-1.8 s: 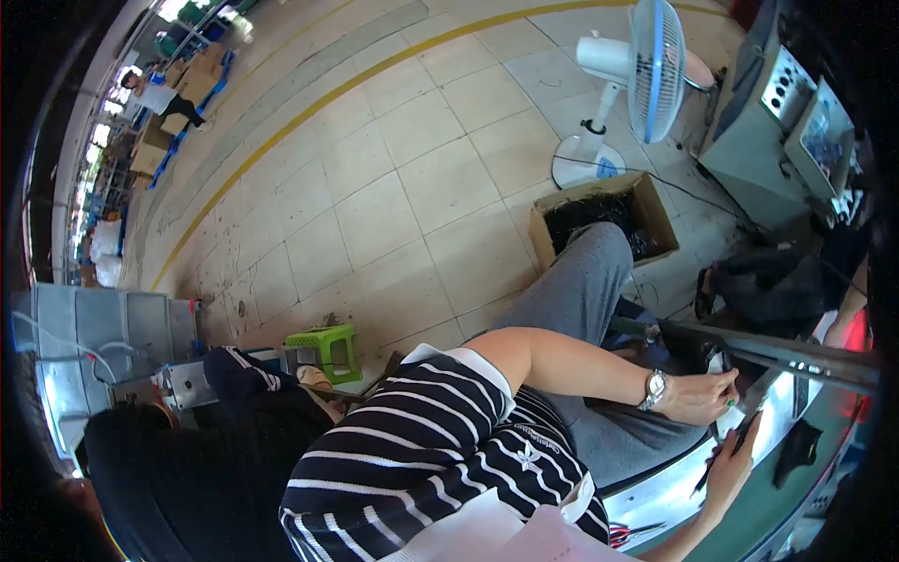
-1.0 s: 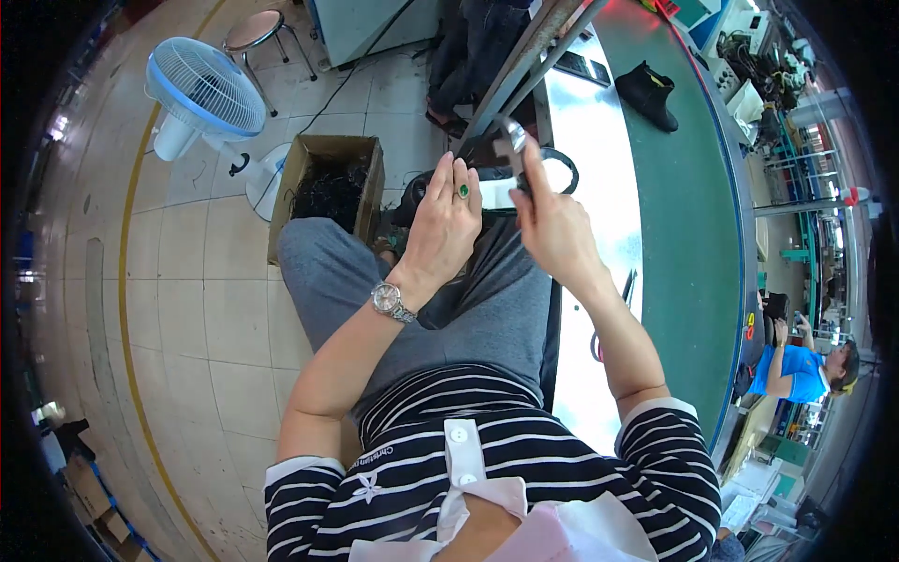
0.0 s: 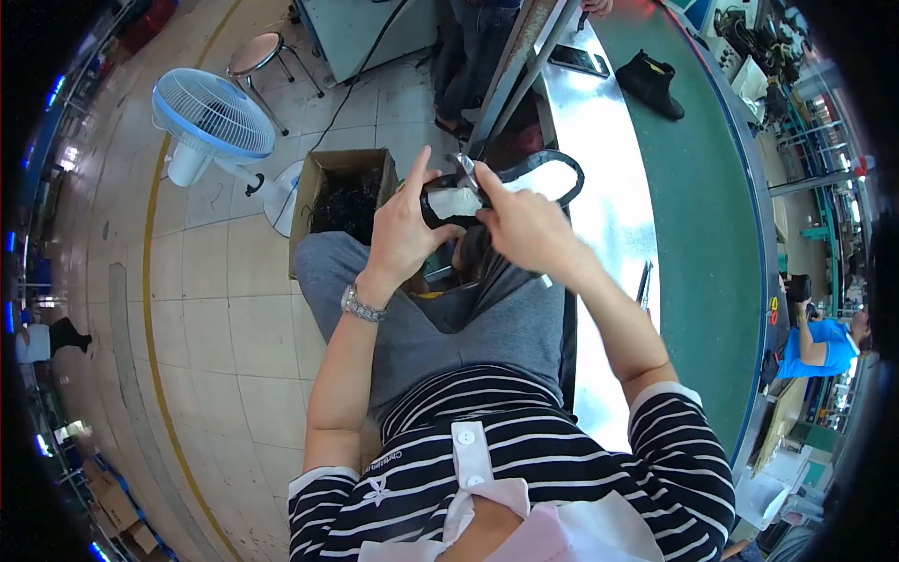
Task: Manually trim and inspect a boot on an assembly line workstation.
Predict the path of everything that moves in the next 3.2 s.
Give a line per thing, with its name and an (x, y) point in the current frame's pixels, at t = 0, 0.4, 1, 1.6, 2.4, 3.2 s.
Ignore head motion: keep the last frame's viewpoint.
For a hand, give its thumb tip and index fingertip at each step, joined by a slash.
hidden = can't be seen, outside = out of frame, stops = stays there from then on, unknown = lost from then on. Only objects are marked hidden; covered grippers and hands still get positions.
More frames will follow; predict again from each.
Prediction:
black ankle boot with white insole: (499, 190) (485, 237) (429, 280) (437, 274) (434, 285) (436, 285)
green-handled lasting pliers: (473, 183) (536, 185) (453, 270) (448, 301) (425, 211) (429, 250)
left hand: (459, 232)/(426, 146) (460, 275)/(400, 190) (397, 299)/(393, 287) (394, 290)/(408, 260) (422, 253)/(420, 226) (432, 276)/(426, 238)
right hand: (491, 212)/(488, 162) (550, 221)/(547, 180) (486, 295)/(458, 246) (482, 317)/(438, 281) (459, 221)/(406, 194) (456, 266)/(414, 223)

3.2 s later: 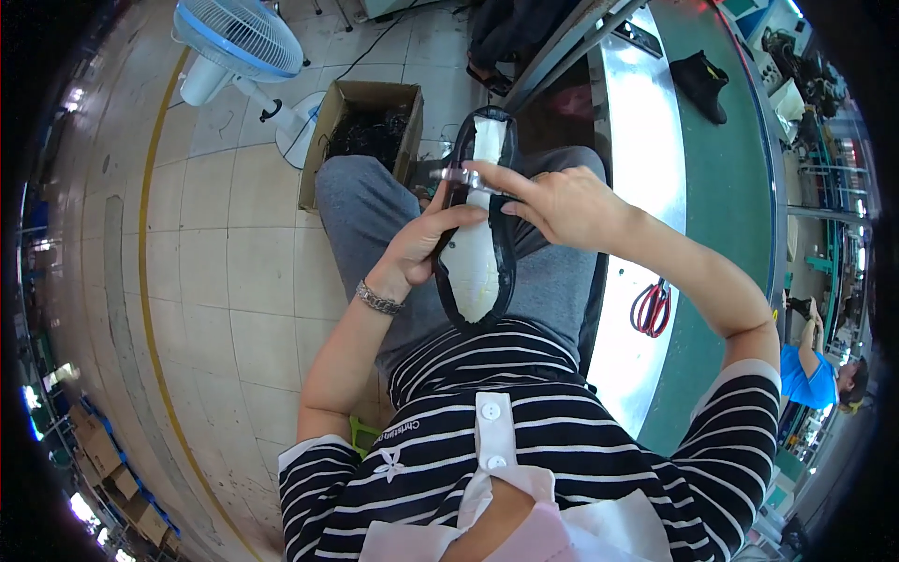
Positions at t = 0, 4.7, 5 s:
black ankle boot with white insole: (479, 225) (441, 203) (473, 217)
green-handled lasting pliers: (485, 184) (615, 222) (545, 135)
left hand: (481, 213)/(471, 175) (424, 190)/(445, 193) (466, 209)/(473, 201)
right hand: (511, 206)/(475, 153) (601, 242)/(612, 210) (545, 174)/(548, 89)

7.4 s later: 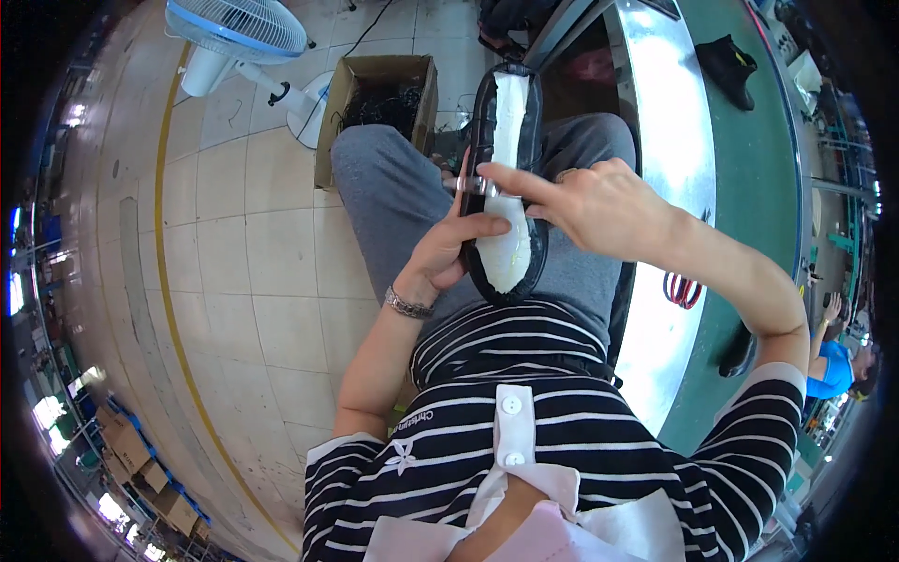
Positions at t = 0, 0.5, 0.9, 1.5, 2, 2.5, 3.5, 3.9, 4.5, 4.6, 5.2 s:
black ankle boot with white insole: (506, 183) (504, 185) (505, 183) (506, 177) (503, 179) (506, 177) (506, 185) (502, 175) (514, 190) (513, 182) (539, 186)
green-handled lasting pliers: (494, 188) (530, 237) (531, 237) (483, 223) (495, 217) (513, 197) (501, 303) (494, 236) (506, 99) (551, 86) (666, 192)
left hand: (502, 228)/(500, 190) (433, 212)/(498, 209) (470, 215)/(499, 199) (487, 230)/(484, 198) (517, 267)/(502, 210) (474, 224)/(490, 195) (498, 285)/(508, 260) (529, 289)/(524, 255) (527, 181)/(509, 158) (527, 190)/(507, 159) (535, 265)/(498, 141)
right hand: (544, 215)/(490, 164) (587, 243)/(519, 216) (580, 214)/(500, 232) (572, 216)/(474, 196) (557, 221)/(471, 197) (544, 226)/(509, 173) (550, 323)/(491, 320) (565, 273)/(508, 237) (552, 125)/(506, 89) (588, 128)/(570, 61) (686, 210)/(657, 193)

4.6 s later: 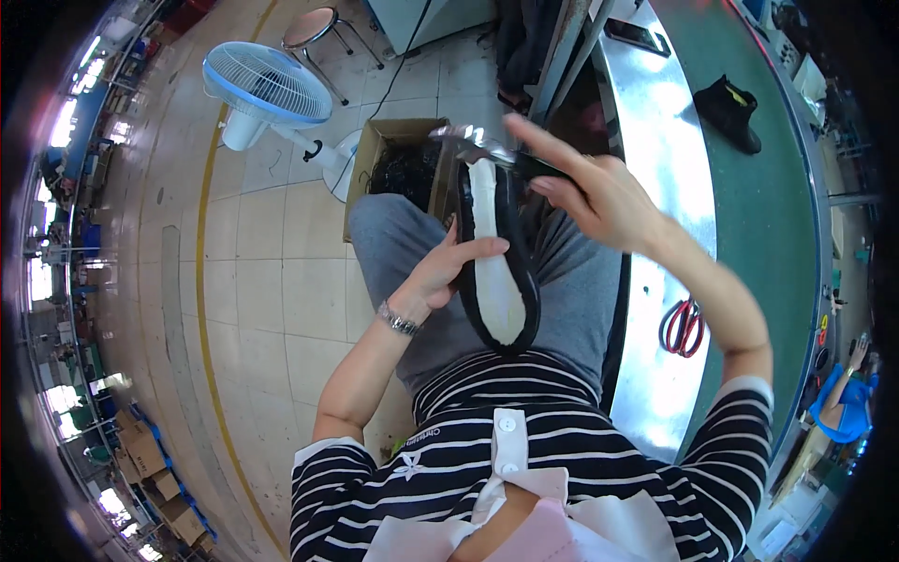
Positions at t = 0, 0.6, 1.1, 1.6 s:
black ankle boot with white insole: (494, 242) (519, 244) (491, 211) (533, 183)
green-handled lasting pliers: (506, 155) (653, 238) (662, 240) (662, 240)
left hand: (503, 249)/(493, 219) (516, 317)/(481, 205) (491, 301)/(546, 204) (524, 229)/(511, 166)
right hand: (543, 189)/(518, 128) (673, 254)/(646, 241) (617, 270)/(617, 241) (581, 261)/(590, 219)

